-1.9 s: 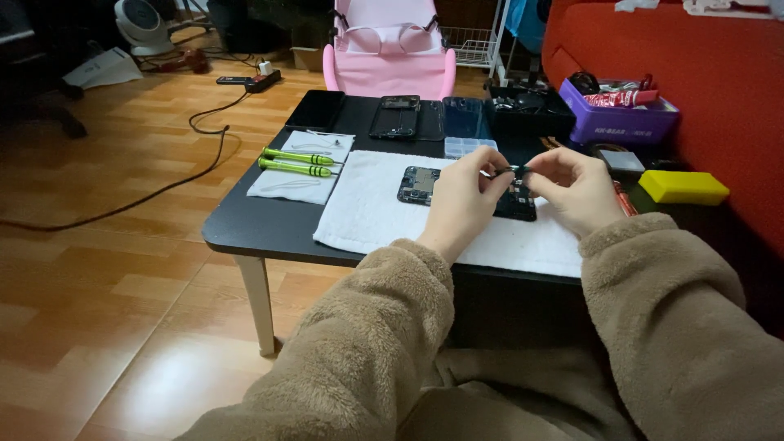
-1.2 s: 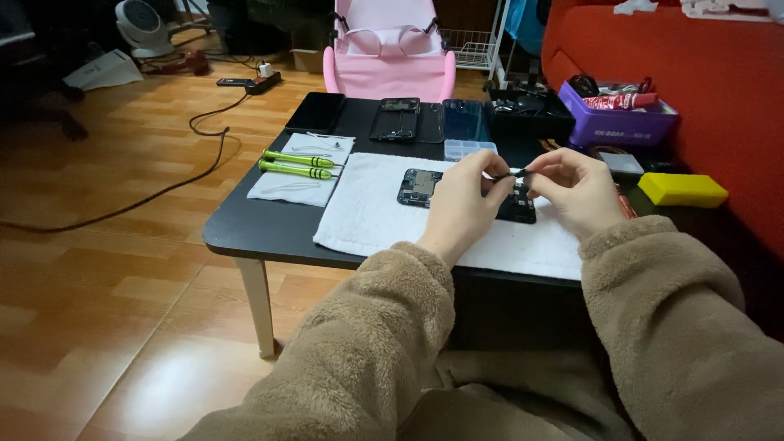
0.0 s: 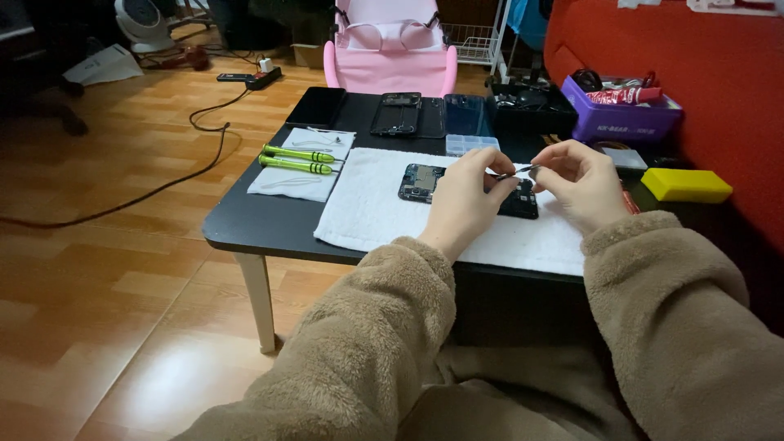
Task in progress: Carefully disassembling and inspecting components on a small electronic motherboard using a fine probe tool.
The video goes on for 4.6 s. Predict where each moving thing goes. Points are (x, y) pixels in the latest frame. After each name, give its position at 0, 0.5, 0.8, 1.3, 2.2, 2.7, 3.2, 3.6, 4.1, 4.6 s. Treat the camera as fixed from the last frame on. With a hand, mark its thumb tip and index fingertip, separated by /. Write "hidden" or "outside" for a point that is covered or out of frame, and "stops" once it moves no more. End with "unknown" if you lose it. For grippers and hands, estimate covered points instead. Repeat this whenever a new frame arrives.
small green circuit board: (516, 172) (516, 178) (516, 181) (531, 170) (528, 169) (529, 168) (529, 169) (524, 196) stops
left hand: (512, 182)/(513, 170) (513, 188)/(515, 175) (514, 198)/(520, 179) (519, 193)/(523, 175) (532, 199)/(527, 169) (521, 191)/(525, 168) (510, 192)/(517, 168) (519, 209)/(524, 184) (521, 204)/(525, 188) (530, 208)/(526, 193)
right hand: (532, 175)/(531, 158) (534, 168)/(530, 162) (529, 173)/(529, 161) (533, 172)/(538, 151) (537, 177)/(540, 151) (532, 177)/(535, 153) (532, 177)/(536, 156) (534, 188)/(533, 167) (555, 183)/(544, 174) (555, 184)/(537, 179)

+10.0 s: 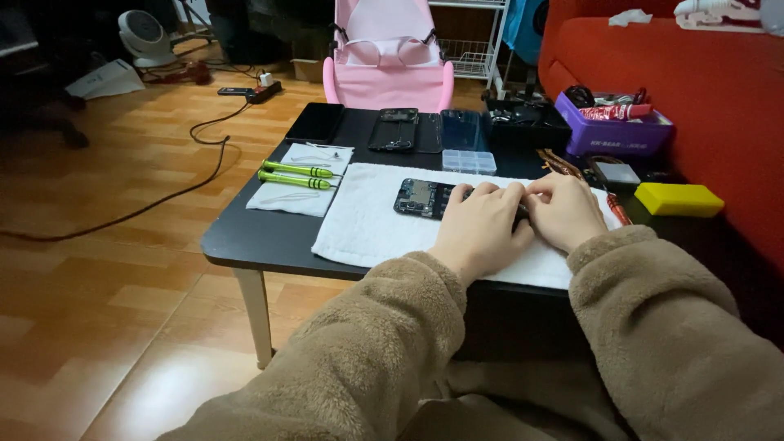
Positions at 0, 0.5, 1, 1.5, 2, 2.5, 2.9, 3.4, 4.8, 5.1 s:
right hand: (531, 198)/(518, 199) (533, 198)/(517, 196) (534, 200)/(519, 194) (542, 195)/(521, 189) (540, 199)/(521, 197) (538, 202)/(520, 196) (537, 202)/(519, 194) (539, 199)/(521, 198) (554, 196)/(543, 185) (548, 196)/(538, 187)

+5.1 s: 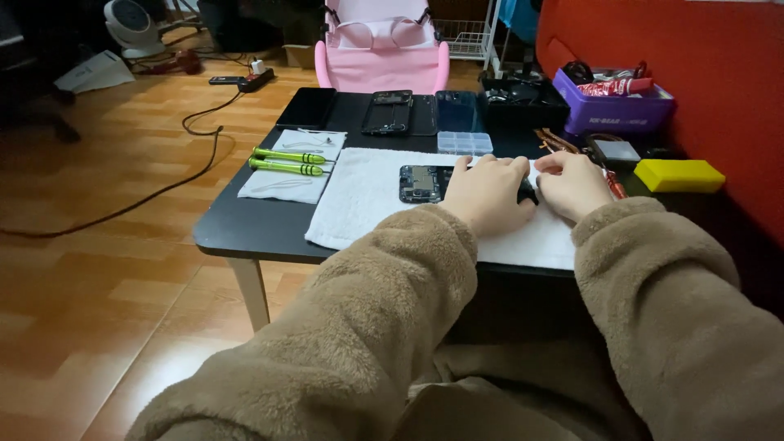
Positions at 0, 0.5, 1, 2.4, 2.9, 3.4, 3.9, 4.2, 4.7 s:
left hand: (527, 203)/(524, 182) (526, 200)/(531, 185) (531, 201)/(531, 189) (550, 209)/(534, 184) stops
right hand: (546, 177)/(535, 168) (552, 162)/(552, 157) (566, 161)/(572, 158) (568, 160)/(561, 154) (563, 163)/(565, 163) (561, 161)/(573, 164) (580, 157)/(583, 166) (559, 157)/(573, 166) (560, 139)/(561, 158)

